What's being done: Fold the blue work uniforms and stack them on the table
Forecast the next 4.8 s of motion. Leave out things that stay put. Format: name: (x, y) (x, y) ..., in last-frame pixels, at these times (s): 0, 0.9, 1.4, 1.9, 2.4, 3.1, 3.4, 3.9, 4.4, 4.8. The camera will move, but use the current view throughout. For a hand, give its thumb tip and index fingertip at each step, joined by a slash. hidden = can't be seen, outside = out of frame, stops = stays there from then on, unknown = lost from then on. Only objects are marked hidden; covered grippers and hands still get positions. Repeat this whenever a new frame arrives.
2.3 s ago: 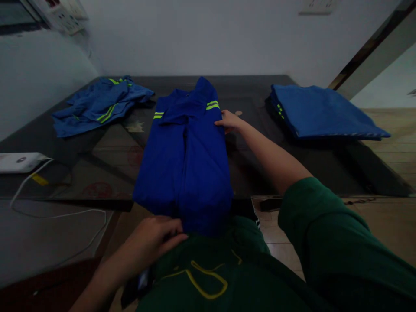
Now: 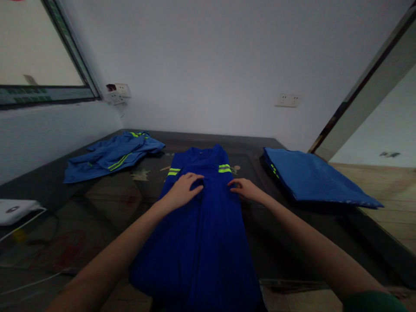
royal blue work shirt: (203, 217) (200, 194) (198, 197) (197, 196) (196, 203) stops
left hand: (200, 187)/(203, 178) (182, 165)/(183, 151) (175, 171)/(181, 167) (183, 173)/(187, 164) (192, 189)/(197, 172) (188, 182)/(196, 173) (193, 190)/(199, 181) (190, 177)/(196, 178) (192, 188)/(200, 185) (192, 194)/(197, 190)
right hand: (232, 190)/(228, 186) (219, 155)/(218, 156) (218, 151)/(218, 150) (206, 162)/(206, 162) (201, 176)/(197, 170) (202, 178)/(198, 176) (201, 178)/(198, 175) (200, 176)/(198, 176) (203, 182)/(199, 179) (199, 182)/(199, 183)

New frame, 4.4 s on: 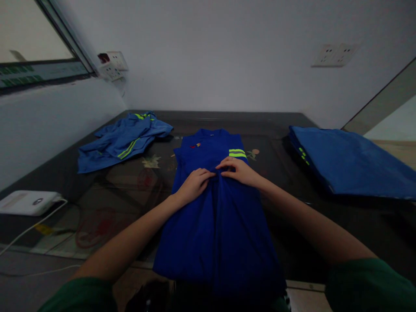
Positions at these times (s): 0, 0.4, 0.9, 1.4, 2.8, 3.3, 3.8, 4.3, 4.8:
left hand: (208, 180)/(216, 177) (208, 186)/(213, 182) (212, 189)/(215, 179) (218, 194)/(221, 182) (208, 186)/(212, 183) (211, 191)/(214, 184) (218, 193)/(222, 175) stops
right hand: (221, 174)/(216, 170) (216, 173)/(215, 174) (215, 175)/(213, 174) (232, 158)/(226, 157) (217, 178)/(216, 175) (216, 176)/(212, 175) (215, 169)/(214, 169) (217, 161)/(224, 165) (215, 169)/(221, 170)

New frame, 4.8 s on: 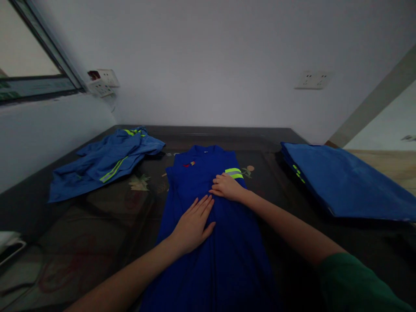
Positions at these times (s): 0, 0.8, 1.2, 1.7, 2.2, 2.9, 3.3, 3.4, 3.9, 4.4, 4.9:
left hand: (214, 223)/(216, 202) (216, 225)/(215, 203) (215, 225)/(215, 203) (215, 225)/(214, 203) (215, 225)/(215, 202) (215, 225)/(217, 206) (215, 225)/(219, 208) stops
right hand: (210, 193)/(216, 192) (175, 186)/(172, 188) (179, 182)/(174, 186) (171, 179)/(169, 180) (171, 180)/(166, 179) (219, 149)/(219, 150) (223, 153)/(224, 153) (225, 151)/(225, 151) (226, 153)/(227, 152) (222, 165)/(231, 158) (225, 158)/(231, 152)

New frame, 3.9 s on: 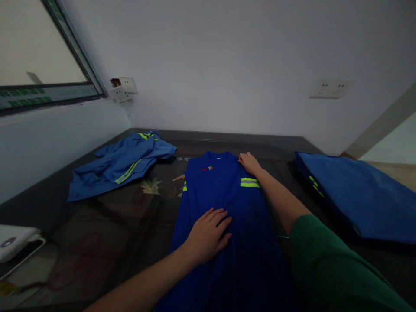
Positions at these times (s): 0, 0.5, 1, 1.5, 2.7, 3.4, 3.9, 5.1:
royal blue work shirt: (221, 222) (223, 225) (222, 225) (222, 221) (221, 221) (221, 220) (221, 222) (226, 250)
left hand: (230, 235)/(233, 221) (230, 235)/(232, 223) (229, 233)/(232, 220) (229, 232)/(236, 217) (227, 231)/(236, 215) (227, 231)/(236, 216) (228, 233)/(236, 217) outside
right hand: (239, 160)/(239, 160) (235, 173)/(243, 166) (238, 166)/(243, 160) (252, 158)/(248, 158) (241, 158)/(247, 162) (245, 153)/(246, 150) (233, 167)/(240, 159) outside

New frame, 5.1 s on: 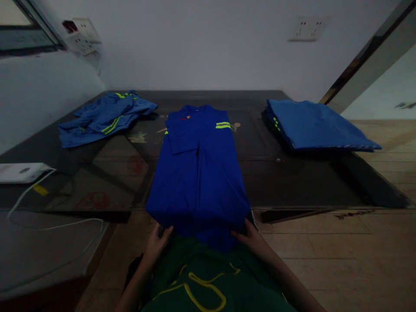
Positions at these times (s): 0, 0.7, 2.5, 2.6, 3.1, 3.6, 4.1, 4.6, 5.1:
royal blue work shirt: (199, 165) (199, 166) (216, 183) (207, 157) (205, 160) (204, 157) (205, 159) stops
left hand: (175, 224)/(170, 217) (173, 245)/(171, 240) (118, 81)/(132, 86) (147, 73)/(152, 78) (177, 123)/(174, 127) (177, 126)/(170, 128) (172, 118)/(174, 124) (175, 109)/(176, 115) (175, 115)/(173, 118)
right hand: (231, 230)/(229, 211) (239, 244)/(234, 227) (284, 87)/(285, 67) (249, 80)/(251, 64) (233, 126)/(231, 119) (232, 125)/(230, 116) (235, 126)/(232, 118) (233, 125)/(232, 119) (234, 121)/(234, 118)

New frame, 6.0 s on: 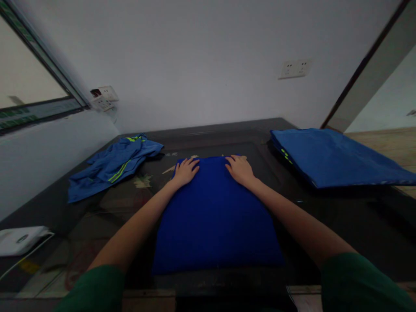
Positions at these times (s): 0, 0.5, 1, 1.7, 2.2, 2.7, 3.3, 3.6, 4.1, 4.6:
left hand: (196, 167)/(197, 160) (180, 167)/(176, 162) (182, 161)/(181, 164) (190, 166)/(192, 160) (184, 183)/(182, 172) (187, 197)/(185, 184) (211, 246)/(215, 217) (209, 256)/(210, 217) (227, 262)/(220, 213) unknown
right hand: (229, 164)/(229, 158) (240, 164)/(243, 157) (241, 160)/(243, 159) (230, 163)/(231, 157) (247, 174)/(245, 164) (247, 213)/(241, 195) (234, 244)/(227, 218) (245, 243)/(237, 218) (223, 270)/(217, 217) unknown

